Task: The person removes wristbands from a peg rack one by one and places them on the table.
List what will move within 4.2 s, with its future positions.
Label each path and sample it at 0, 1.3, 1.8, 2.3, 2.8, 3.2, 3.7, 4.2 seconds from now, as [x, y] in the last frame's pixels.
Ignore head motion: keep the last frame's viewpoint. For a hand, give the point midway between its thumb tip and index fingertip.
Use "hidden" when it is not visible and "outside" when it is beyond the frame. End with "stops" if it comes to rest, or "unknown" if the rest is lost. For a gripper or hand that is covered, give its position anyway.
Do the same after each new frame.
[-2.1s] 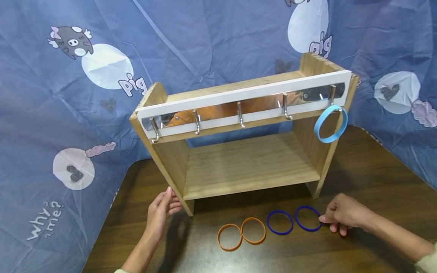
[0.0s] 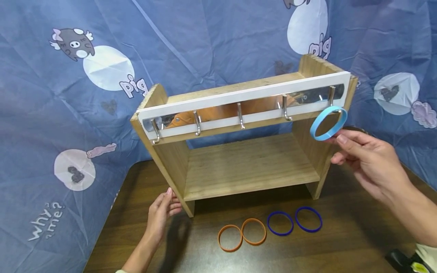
light blue wristband: [328, 124] [332, 129] [338, 129] [335, 139] [330, 163] [323, 179] [324, 195] [331, 207]
right hand: [328, 138] [322, 138] [344, 127] [341, 135] [335, 156] [329, 171] [327, 187] [331, 197]

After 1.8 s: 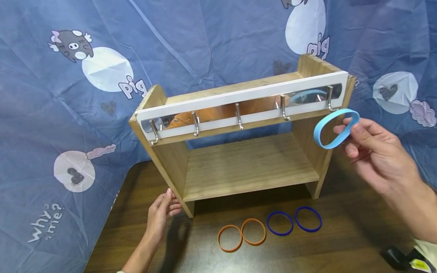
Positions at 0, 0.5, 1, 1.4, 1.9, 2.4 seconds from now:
light blue wristband: [337, 129] [334, 138] [329, 163] [322, 179] [324, 195] [330, 207]
right hand: [342, 127] [339, 134] [334, 156] [328, 171] [327, 186] [330, 197]

